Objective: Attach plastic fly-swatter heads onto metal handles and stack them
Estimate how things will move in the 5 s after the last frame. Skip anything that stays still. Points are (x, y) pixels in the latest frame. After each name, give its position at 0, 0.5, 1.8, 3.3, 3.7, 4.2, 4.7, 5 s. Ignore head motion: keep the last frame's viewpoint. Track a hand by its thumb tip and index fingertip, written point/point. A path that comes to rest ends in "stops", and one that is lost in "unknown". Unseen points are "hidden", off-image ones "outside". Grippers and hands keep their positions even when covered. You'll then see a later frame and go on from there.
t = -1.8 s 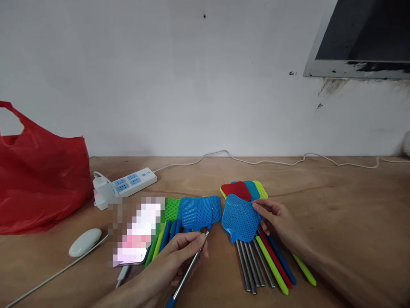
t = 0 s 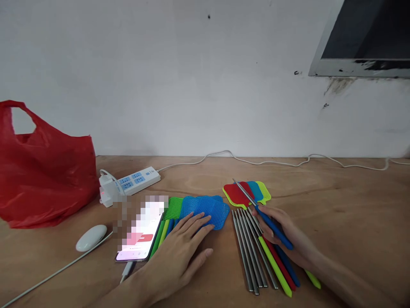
blue fly-swatter head: (211, 212) (204, 210) (199, 213) stops
telescopic metal rod: (244, 192) (263, 196) (242, 228) (245, 237) (245, 237) (245, 237) (242, 237) (242, 239)
blue handle grip: (274, 228) (260, 234) (210, 247) (214, 251) (215, 252) (218, 252) (215, 249) (215, 250)
left hand: (210, 251)/(217, 228) (206, 244)/(210, 227) (209, 251)/(209, 254) (211, 260)/(208, 264) (211, 260)/(209, 264) (214, 255)/(205, 275) (210, 248)/(205, 266) (212, 250)/(204, 271)
right hand: (258, 205)/(255, 218) (260, 203)/(255, 212) (250, 217)/(247, 217) (249, 222)/(259, 248) (251, 224)/(260, 250) (254, 224)/(264, 252) (251, 227)/(255, 251) (248, 230)/(247, 241)

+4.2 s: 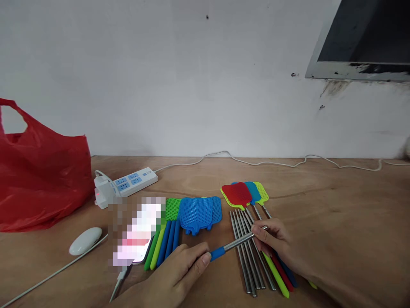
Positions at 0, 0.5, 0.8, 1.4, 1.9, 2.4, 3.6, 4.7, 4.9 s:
telescopic metal rod: (243, 239) (240, 238) (239, 240) (232, 253) (233, 248) (242, 229) (224, 244) stops
blue handle grip: (215, 254) (212, 251) (212, 252) (207, 260) (204, 256) (191, 252) hidden (184, 232) (184, 232)
left hand: (211, 257)/(202, 278) (207, 250)/(202, 269) (209, 252)/(201, 273) (211, 265)/(208, 266) (210, 261)/(207, 267) (194, 249)/(187, 273) (212, 251)/(211, 247) (200, 257)/(194, 269) (197, 256)/(191, 268)
right hand: (252, 225)/(261, 253) (249, 228)/(252, 252) (245, 231)/(244, 242) (238, 256)/(243, 259) (245, 248)/(248, 252) (262, 227)/(259, 233) (241, 246)/(239, 250) (246, 244)/(253, 256) (251, 236)/(257, 250)

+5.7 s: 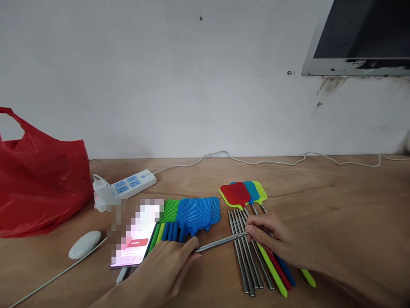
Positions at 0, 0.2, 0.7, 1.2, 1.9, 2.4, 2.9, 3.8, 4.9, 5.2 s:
telescopic metal rod: (221, 242) (220, 240) (217, 234) (212, 237) (223, 259) stops
lime fly-swatter head: (224, 198) (224, 198) (224, 198) (224, 198) (224, 198) (224, 198) (224, 198) (224, 198) (229, 196) (232, 183)
left hand: (197, 252)/(194, 261) (199, 251)/(195, 261) (207, 251)/(198, 270) (207, 248)/(197, 266) (193, 271)/(209, 271) (192, 256)/(201, 260) (193, 254)/(202, 257) (194, 255)/(202, 258) (195, 257)/(202, 260) (194, 256)/(202, 261)
right hand: (245, 226)/(254, 243) (243, 227)/(253, 244) (249, 198)/(243, 210) (250, 200)/(246, 214) (245, 213)/(243, 222) (237, 237)/(225, 227) (242, 223)/(235, 225) (253, 219)/(258, 224) (251, 222)/(256, 228) (251, 210)/(256, 217)

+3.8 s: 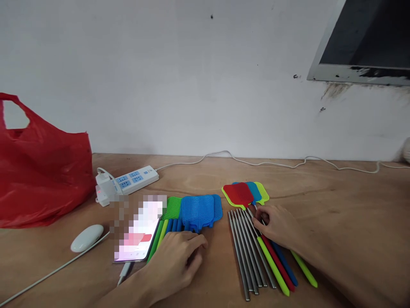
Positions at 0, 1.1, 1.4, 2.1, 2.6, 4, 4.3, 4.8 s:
lime fly-swatter head: (226, 197) (233, 195) (237, 182) (272, 182) (275, 193) (273, 197) (283, 194) (284, 205)
telescopic metal rod: (252, 224) (253, 217) (258, 213) (253, 211) (243, 224) (234, 231) (235, 233) (229, 232)
lime handle grip: (274, 266) (285, 265) (292, 257) (232, 242) (220, 251) (207, 256) (200, 264) (186, 256)
left hand: (197, 252)/(205, 255) (198, 253)/(205, 257) (197, 253)/(205, 258) (199, 251)/(209, 254) (216, 261)/(207, 270) (221, 249)/(212, 265) (217, 257)/(206, 271) (199, 254)/(188, 271)
right hand: (255, 218)/(260, 224) (253, 222)/(259, 227) (254, 209)/(259, 217) (253, 208)/(248, 206) (253, 212)/(243, 216) (252, 213)/(249, 216) (259, 209)/(254, 211) (270, 205)/(264, 216)

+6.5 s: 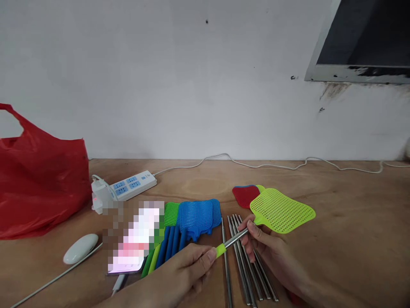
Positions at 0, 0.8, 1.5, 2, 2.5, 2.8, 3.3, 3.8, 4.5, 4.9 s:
lime fly-swatter head: (281, 211) (270, 183) (254, 188) (234, 199) (214, 227) (211, 232) (195, 216) (209, 233) (201, 214) (201, 215)
telescopic metal rod: (236, 238) (264, 249) (278, 259) (285, 266) (282, 282) (278, 281) (284, 277) (282, 266) (283, 259) (284, 263)
lime handle grip: (218, 252) (194, 255) (184, 257) (180, 267) stops
left hand: (219, 250)/(208, 276) (200, 243)/(203, 225) (184, 243)/(193, 228) (193, 231)/(194, 225) (198, 233)/(198, 217) (199, 232)/(197, 211) (186, 214)/(182, 204) (198, 226)/(196, 217) (193, 219)/(198, 220) (191, 226)/(195, 224)
right hand: (247, 222)/(242, 228) (259, 203)/(262, 220) (254, 208)/(265, 230) (254, 225)/(265, 243) (244, 248)/(259, 268) (240, 249)/(256, 276) (240, 235)/(259, 263) (245, 227)/(235, 235) (252, 219)/(244, 221) (259, 209)/(255, 230)

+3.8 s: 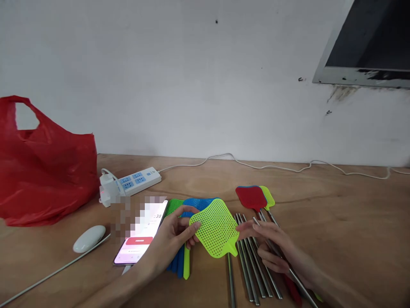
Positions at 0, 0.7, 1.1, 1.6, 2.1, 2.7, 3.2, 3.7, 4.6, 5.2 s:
lime fly-swatter head: (215, 228) (207, 210) stops
telescopic metal rod: (286, 264) (287, 258) (288, 262) (257, 240) (239, 231) (231, 240) (233, 240) (236, 228) (228, 246) (262, 247)
left hand: (204, 221)/(200, 214) (198, 215)/(203, 216) (196, 222)/(199, 221) (199, 234)/(206, 224) (208, 249)/(213, 245) (210, 253)/(207, 261) (210, 252)/(206, 274) (205, 240)/(196, 265) (213, 256)/(202, 276) (226, 305)/(218, 288)
right hand: (250, 225)/(240, 233) (257, 217)/(249, 219) (264, 208)/(259, 228) (268, 205)/(262, 222) (259, 213)/(248, 222) (251, 223)/(247, 229) (255, 224)/(253, 228) (271, 203)/(268, 204) (245, 234)/(245, 238) (266, 204)/(266, 215)

